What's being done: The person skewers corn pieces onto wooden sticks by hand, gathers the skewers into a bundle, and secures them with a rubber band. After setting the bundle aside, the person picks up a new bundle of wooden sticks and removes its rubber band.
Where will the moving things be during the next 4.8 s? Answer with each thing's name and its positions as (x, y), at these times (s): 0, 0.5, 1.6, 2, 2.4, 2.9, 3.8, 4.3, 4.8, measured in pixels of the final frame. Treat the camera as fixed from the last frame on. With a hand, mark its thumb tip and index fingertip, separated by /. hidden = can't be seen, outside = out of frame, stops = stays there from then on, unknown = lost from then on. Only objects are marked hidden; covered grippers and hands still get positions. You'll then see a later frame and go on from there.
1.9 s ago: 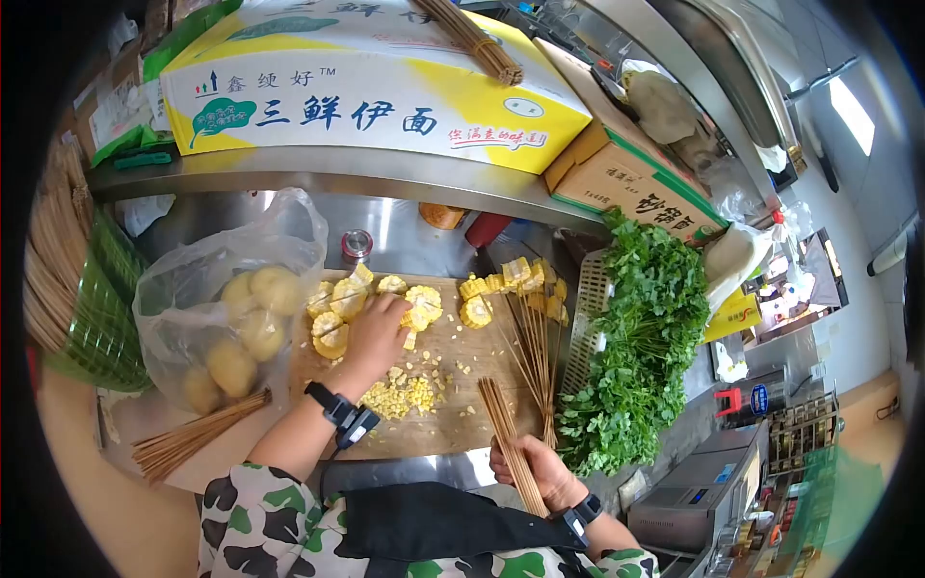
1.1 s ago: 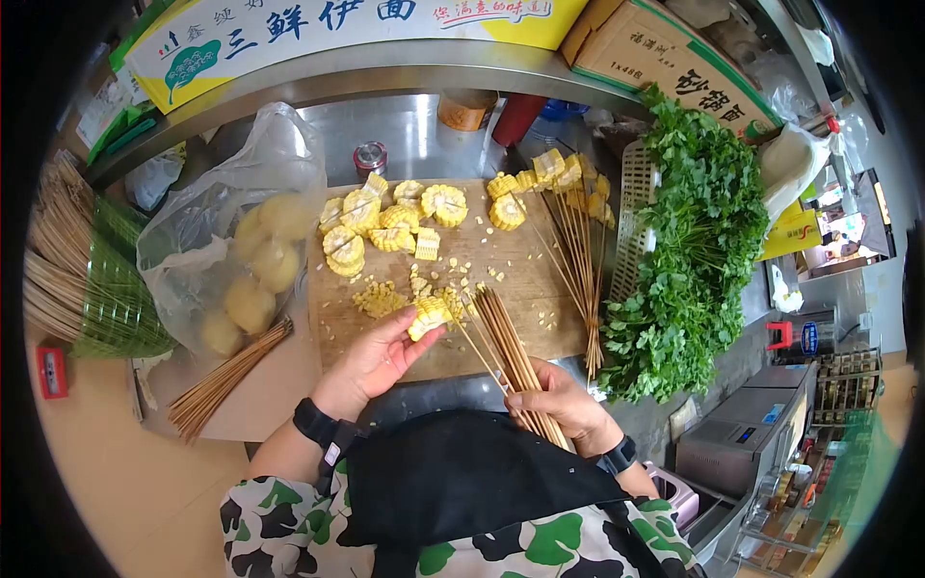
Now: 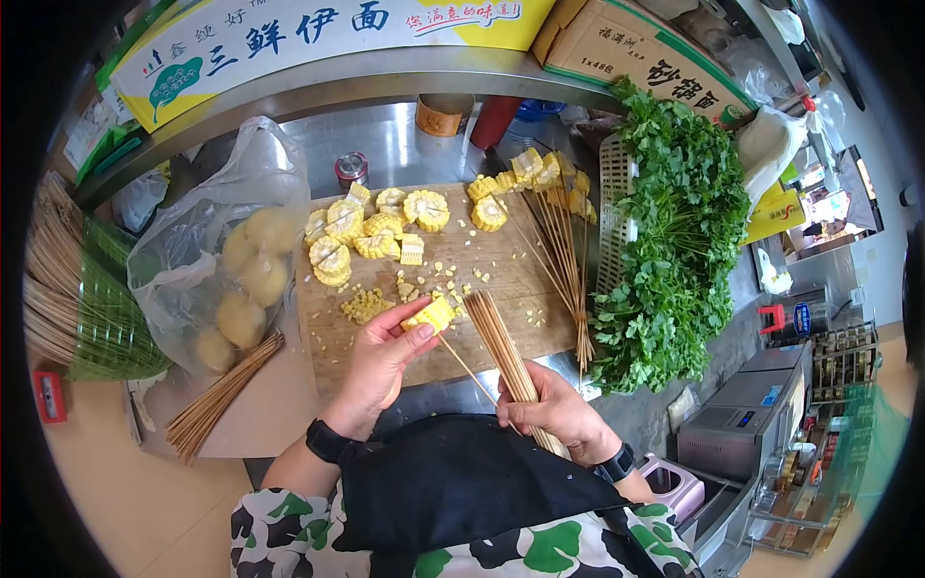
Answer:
bundle of wooden skewers: (513, 376) (523, 360) (516, 374) (512, 372) (529, 364) (538, 355) (528, 369) stops
yellow corn piece: (431, 315) (471, 326) (459, 342) (448, 353) hidden hidden hidden hidden hidden
yellow corn piece: (377, 247) (377, 247) (425, 309) (438, 324) (478, 336) (488, 327) (475, 340) (472, 346) hidden
yellow corn piece: hidden hidden (387, 247) (387, 247) (387, 247) (400, 259) (422, 281) (437, 301) (463, 337)
left hand: (428, 327)/(430, 301) (420, 305)/(412, 274) (408, 302)/(422, 296) (437, 329)/(439, 303) (430, 311)/(431, 290) (386, 260)/(393, 244) (404, 280)/(414, 260) (424, 306)/(433, 278) (461, 351)/(461, 318)
right hand: (502, 415)/(501, 390) (511, 387)/(505, 369) (496, 417)/(501, 395) (493, 418)/(499, 395) (510, 397)/(511, 380) (525, 390)/(517, 365) (507, 406)/(510, 385) (502, 411)/(507, 390) (504, 418)/(509, 397)

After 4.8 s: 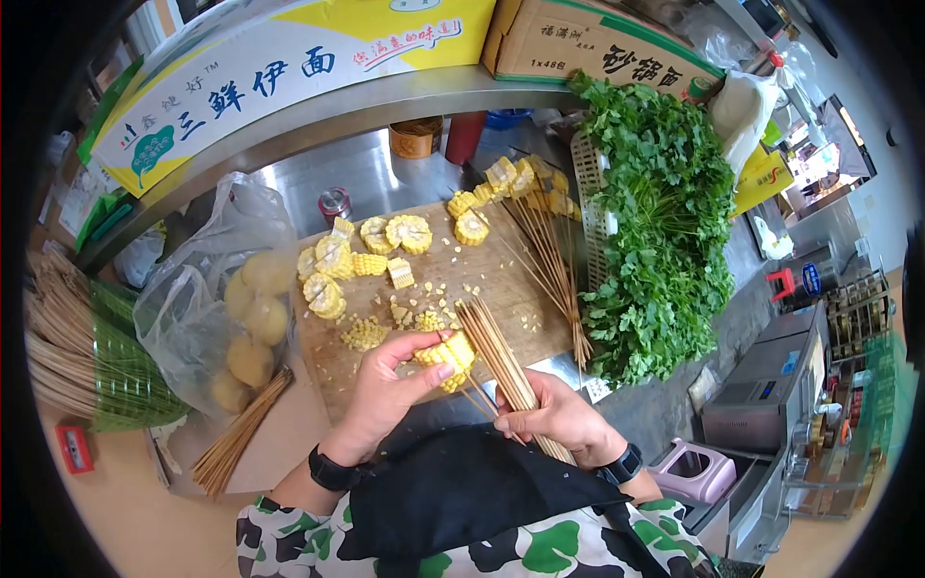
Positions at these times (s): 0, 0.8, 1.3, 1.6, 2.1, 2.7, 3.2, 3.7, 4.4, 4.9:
bundle of wooden skewers: (513, 381) (535, 366) (515, 375) (517, 379) (514, 378) (536, 363) (527, 376) (529, 384) (519, 386) (521, 388)
yellow corn piece: (447, 354) (479, 346) (455, 360) (458, 363) hidden hidden hidden hidden hidden hidden
yellow corn piece: (400, 273) (401, 265) (408, 304) (418, 312) (459, 362) (488, 337) (471, 353) (475, 363) (466, 366) (470, 373)
yellow corn piece: (369, 264) (369, 264) (369, 264) (369, 264) (369, 264) (378, 251) (375, 317) (394, 328) (428, 321) (440, 347)
left hand: (445, 368)/(443, 336) (407, 279)/(397, 256) (389, 307)/(402, 294) (405, 319)/(414, 298) (453, 367)/(456, 342) (367, 265)/(372, 246) (359, 304)/(383, 298) (380, 313)/(407, 308) (409, 323)/(417, 305) (436, 354)/(433, 326)
right hand: (496, 427)/(499, 406) (523, 398)/(519, 373) (497, 416)/(498, 392) (498, 420)/(500, 396) (496, 419)/(500, 396) (529, 392)/(522, 370) (512, 408)/(505, 383) (514, 415)/(509, 392) (502, 422)/(503, 398) (505, 437)/(510, 412)

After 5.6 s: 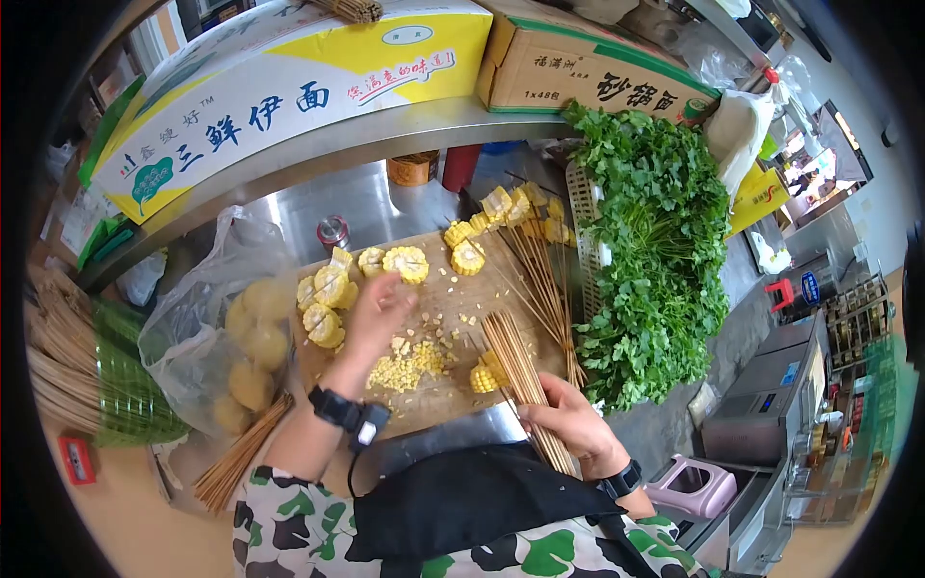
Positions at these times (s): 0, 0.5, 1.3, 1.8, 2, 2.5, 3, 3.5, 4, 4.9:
bundle of wooden skewers: (529, 393) (525, 389) (521, 415) (511, 413) (512, 412) (513, 412) (516, 413) (514, 400) (537, 374) (519, 406)
yellow corn piece: (487, 376) (487, 373) (483, 426) hidden hidden hidden hidden hidden hidden hidden
yellow corn piece: (409, 264) (394, 283) (432, 341) (423, 338) (418, 332) (431, 342) (441, 357) (462, 364) (481, 339) (447, 375)
yellow corn piece: hidden (412, 273) (412, 273) (412, 273) (412, 273) (412, 273) (412, 273) (412, 273) (417, 268) (415, 331)
left hand: (416, 303)/(405, 282) (396, 291)/(398, 273) (412, 348)/(421, 329) (404, 343)/(413, 325) (398, 338)/(408, 321) (412, 349)/(419, 327) (429, 362)/(432, 344) (461, 361)/(461, 351) (416, 288)/(419, 264) (403, 332)/(413, 314)
right hand: (518, 409)/(515, 393) (511, 413)/(507, 390) (509, 439)/(501, 416) (496, 437)/(490, 409) (497, 437)/(491, 412) (493, 441)/(492, 420) (493, 442)/(499, 424) (494, 421)/(498, 407) (529, 390)/(524, 375) (499, 435)/(495, 416)

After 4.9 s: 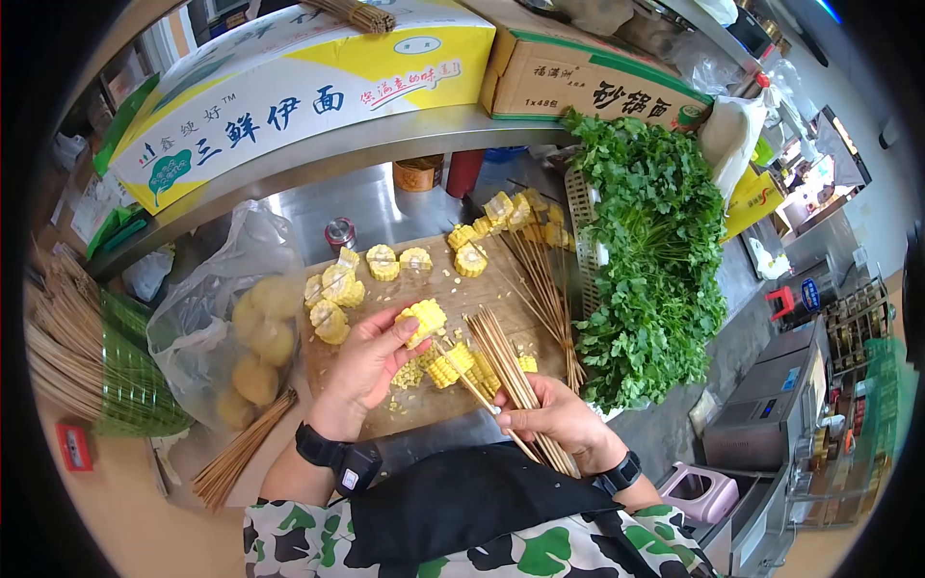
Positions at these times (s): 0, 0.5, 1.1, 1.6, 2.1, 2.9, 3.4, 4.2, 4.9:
bundle of wooden skewers: (520, 393) (518, 396) (524, 386) (543, 370) (522, 385) (510, 403) (502, 401) (508, 383) (487, 382)
yellow corn piece: (421, 321) (436, 345) (468, 355) (484, 331) (454, 366) (442, 383) (438, 381) (438, 370) (414, 383)
yellow corn piece: (415, 260) (415, 260) (415, 260) (396, 279) (372, 305) (383, 332) (416, 343) (391, 352) (410, 362)
left hand: (410, 321)/(419, 305) (433, 351)/(433, 323) (467, 360)/(466, 340) (434, 264)/(421, 248) (379, 320)/(366, 292) (379, 337)/(382, 318) (398, 347)/(414, 341) (384, 354)/(393, 341) (398, 361)/(413, 354)
right hand: (501, 421)/(497, 403) (500, 432)/(500, 412) (504, 413)/(505, 394) (535, 389)/(524, 375) (517, 407)/(509, 390) (490, 426)/(492, 410) (483, 430)/(488, 410) (500, 399)/(499, 388) (485, 410)/(481, 397)

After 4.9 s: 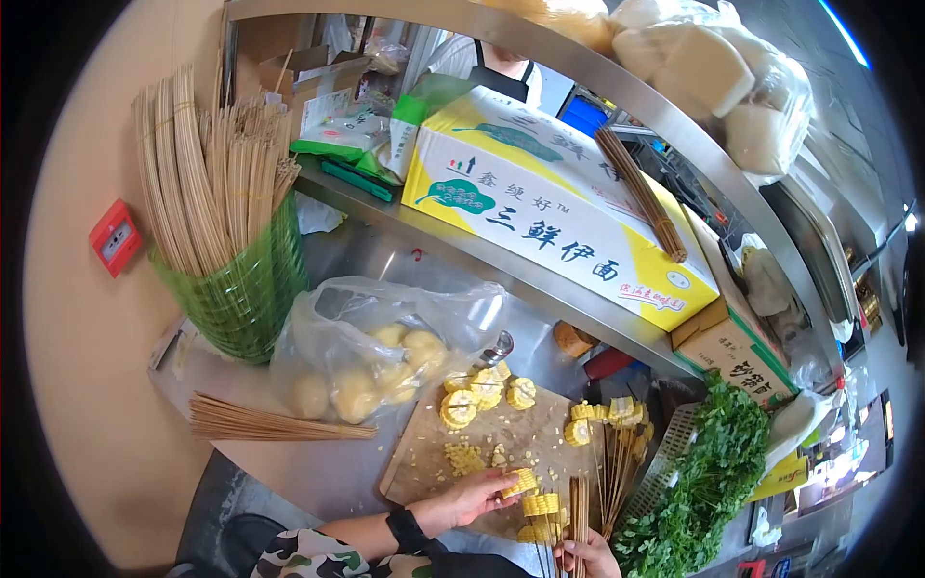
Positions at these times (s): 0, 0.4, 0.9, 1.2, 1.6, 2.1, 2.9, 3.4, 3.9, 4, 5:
bundle of wooden skewers: (580, 527) (574, 520) (570, 517) (568, 516) (566, 514) (579, 535) (581, 537) (584, 541) (596, 532) (598, 529) (589, 539)
yellow corn piece: (517, 483) (508, 475) (514, 477) (517, 478) (522, 479) (561, 475) (573, 498) (576, 508) (584, 511) (588, 504) (592, 516)
yellow corn piece: (519, 399) (519, 399) (519, 399) (519, 399) (519, 399) (519, 399) (519, 399) (519, 399) (519, 399) (519, 399) (539, 471)

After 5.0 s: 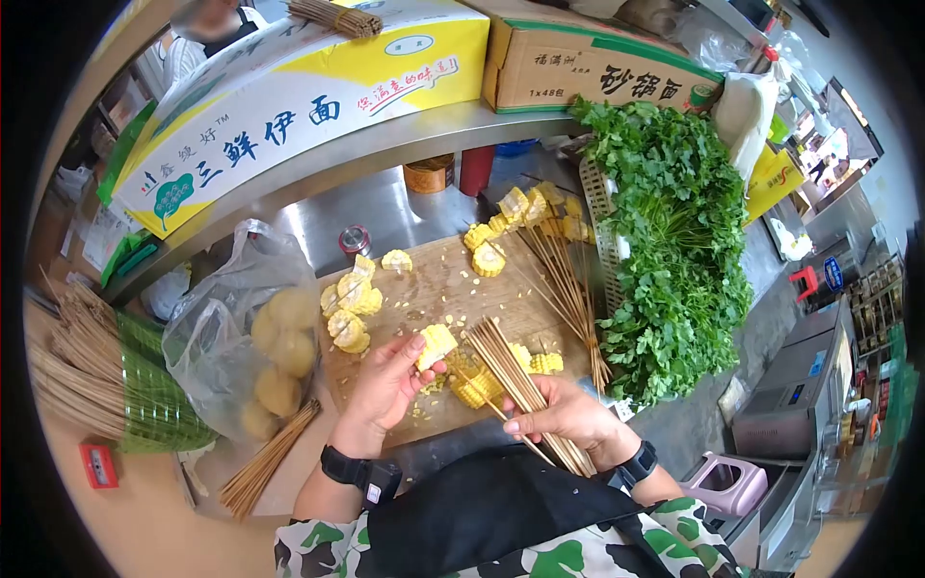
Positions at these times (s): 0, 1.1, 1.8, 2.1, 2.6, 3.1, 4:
bundle of wooden skewers: (528, 397) (530, 401) (547, 377) (543, 387) (527, 399) (521, 398) (510, 404)
yellow corn piece: (435, 345) (482, 384) (500, 372) (493, 380) (480, 392) (476, 391) (472, 397)
yellow corn piece: (396, 262) (396, 262) (409, 270) (417, 274) (404, 337) (426, 347) (436, 363)
left hand: (416, 337)/(433, 339) (483, 389)/(490, 379) (416, 264)/(405, 257) (420, 273)/(410, 267) (382, 342)/(396, 320) (410, 355)/(421, 334) (430, 370)/(434, 344)
right hand: (507, 427)/(508, 409) (508, 427)/(510, 410) (536, 399)/(526, 384) (527, 407)/(523, 395) (507, 421)/(504, 404) (503, 412)/(495, 399) (489, 431)/(493, 413)

